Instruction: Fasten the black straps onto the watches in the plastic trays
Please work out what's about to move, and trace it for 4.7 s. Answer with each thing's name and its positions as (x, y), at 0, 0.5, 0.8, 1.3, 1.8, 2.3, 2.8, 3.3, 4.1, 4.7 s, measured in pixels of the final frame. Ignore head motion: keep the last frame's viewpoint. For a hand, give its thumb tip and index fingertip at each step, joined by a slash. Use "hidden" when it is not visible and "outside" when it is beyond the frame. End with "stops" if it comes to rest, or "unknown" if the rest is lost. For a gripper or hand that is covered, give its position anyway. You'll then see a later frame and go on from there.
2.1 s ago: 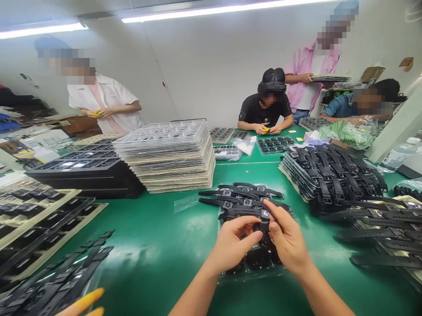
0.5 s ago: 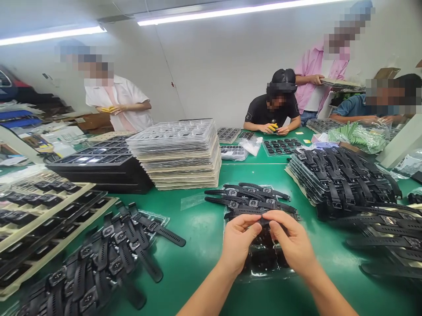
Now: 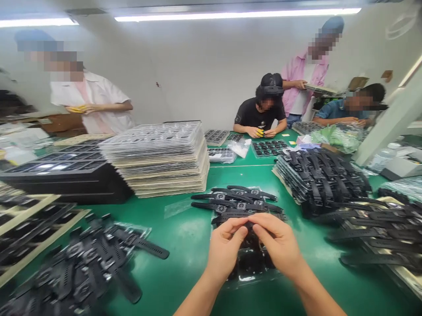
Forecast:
black smartwatch with strap: (250, 232) (246, 229) (247, 235) (252, 240) (260, 216) (238, 220) stops
black smartwatch with strap: hidden hidden hidden hidden (234, 206) (234, 206) (246, 206) (264, 207) (217, 220) (244, 231)
left hand: (246, 226)/(247, 221) (241, 223)/(236, 217) (239, 230)/(249, 227) (246, 235)/(253, 240) (197, 207)/(203, 209) (209, 212)/(215, 215) (218, 216)/(223, 221) (247, 200)/(262, 200) (212, 212)/(218, 209) (232, 226)/(233, 214)
right hand: (252, 227)/(243, 220) (251, 216)/(240, 209) (243, 229)/(242, 224) (249, 232)/(250, 230) (259, 208)/(257, 205) (237, 219)/(234, 219) (270, 213)/(274, 215) (275, 192)/(272, 194) (245, 219)/(238, 216) (251, 212)/(248, 215)

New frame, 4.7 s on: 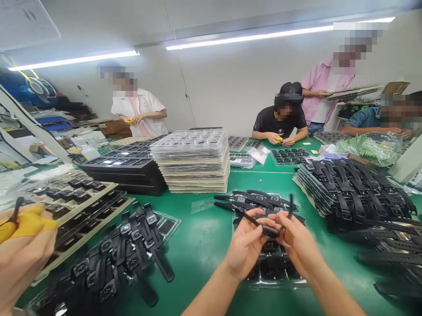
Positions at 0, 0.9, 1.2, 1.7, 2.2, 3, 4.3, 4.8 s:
black smartwatch with strap: (270, 231) (270, 236) (278, 240) (279, 242) (278, 237) (281, 240) (284, 274) (292, 272)
left hand: (263, 222)/(262, 213) (275, 240)/(274, 228) (278, 244)/(280, 230) (284, 245)/(284, 232) (277, 234)/(282, 227) (289, 248)/(284, 234) (294, 249)/(298, 266) (303, 263)/(308, 284)
right hand: (279, 214)/(274, 217) (277, 225)/(284, 238) (280, 224)/(287, 242) (284, 224)/(288, 243) (286, 226)/(281, 241) (287, 229)/(282, 227) (290, 219)/(290, 233) (300, 212)/(299, 225)

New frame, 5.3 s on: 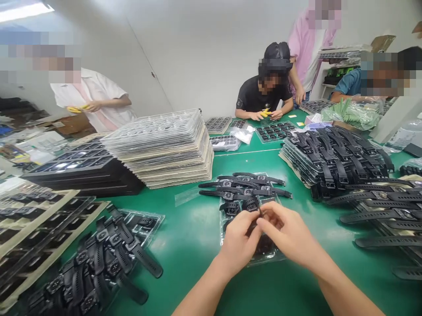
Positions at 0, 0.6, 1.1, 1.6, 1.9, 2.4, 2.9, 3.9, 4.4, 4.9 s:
black smartwatch with strap: (256, 219) (262, 217) (254, 218) (258, 228) (256, 226) (258, 220) (263, 218) (258, 225) (257, 222) (257, 220)
left hand: (263, 223)/(267, 218) (255, 224)/(262, 219) (252, 218)/(253, 218) (248, 224)/(253, 213) (248, 225)/(246, 201) (258, 225)/(261, 213) (256, 223)/(257, 217) (259, 231)/(261, 220) (258, 232)/(258, 210) (256, 224)/(255, 212)
right hand: (260, 215)/(260, 215) (264, 207)/(263, 227) (253, 226)/(246, 211) (247, 235)/(245, 224) (256, 219)/(256, 222) (257, 218)/(257, 219) (266, 213)/(268, 191) (268, 226)/(258, 227) (263, 219)/(255, 210) (263, 219)/(253, 212)

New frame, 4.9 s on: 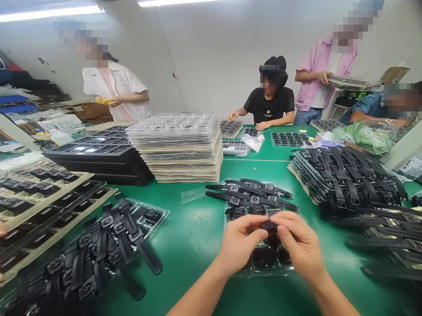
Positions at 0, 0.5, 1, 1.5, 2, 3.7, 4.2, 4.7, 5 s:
black smartwatch with strap: (270, 228) (267, 228) (266, 229) (269, 235) (271, 241) hidden hidden (278, 213) (278, 213)
black smartwatch with strap: (274, 199) (274, 199) (274, 199) (274, 199) (274, 199) (274, 223) (283, 223) (274, 242) (273, 243)
left hand: (269, 232)/(268, 220) (267, 233)/(270, 220) (265, 233)/(270, 220) (262, 237)/(273, 233) (258, 233)/(265, 237) (272, 212)/(281, 225) (268, 223)/(271, 228) (282, 250)/(279, 236) (278, 246)/(276, 239)
right hand: (276, 228)/(267, 220) (274, 229)/(267, 213) (271, 227)/(265, 221) (264, 239)/(261, 229) (275, 227)/(271, 227) (298, 219)/(303, 212) (290, 216)/(282, 215) (276, 229)/(274, 237) (277, 228)/(275, 236)

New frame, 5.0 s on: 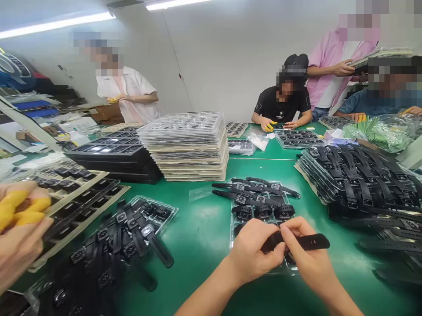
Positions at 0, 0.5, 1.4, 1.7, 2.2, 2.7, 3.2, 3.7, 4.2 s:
black smartwatch with strap: (280, 241) (280, 242) (276, 233) (275, 236) (279, 238) (279, 243) (284, 266) (287, 268) (290, 266)
left hand: (286, 245)/(284, 238) (283, 244)/(281, 239) (265, 220)/(275, 218) (272, 228)/(284, 226) (288, 242)/(291, 230) (286, 242)/(292, 246) (298, 251)/(305, 272) (298, 256)/(308, 279) (303, 261)/(313, 278)

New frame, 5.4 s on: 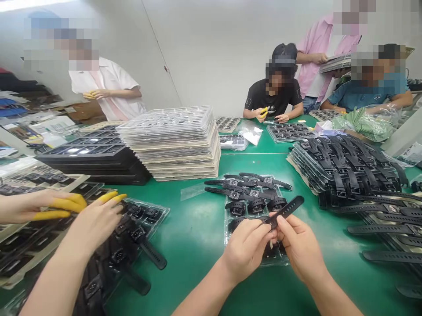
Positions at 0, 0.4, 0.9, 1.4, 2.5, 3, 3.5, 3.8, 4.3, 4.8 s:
black smartwatch with strap: (272, 224) (273, 225) (274, 231) (276, 231) (261, 226) (264, 230) (272, 229) (273, 226) (273, 222) (275, 222)
left hand: (267, 236)/(276, 228) (265, 232)/(270, 226) (266, 221)/(271, 225) (270, 231)/(273, 230) (259, 219)/(258, 220) (256, 218)/(257, 212) (267, 234)/(270, 230) (266, 232)/(271, 226) (262, 228)/(269, 223) (264, 230)/(274, 224)
right hand: (277, 216)/(268, 217) (279, 213)/(271, 215) (280, 211)/(281, 219) (279, 218)/(280, 222) (264, 233)/(257, 212) (261, 242)/(256, 219) (273, 220)/(268, 222) (278, 218)/(272, 220) (281, 214)/(276, 217) (283, 212)/(277, 216)

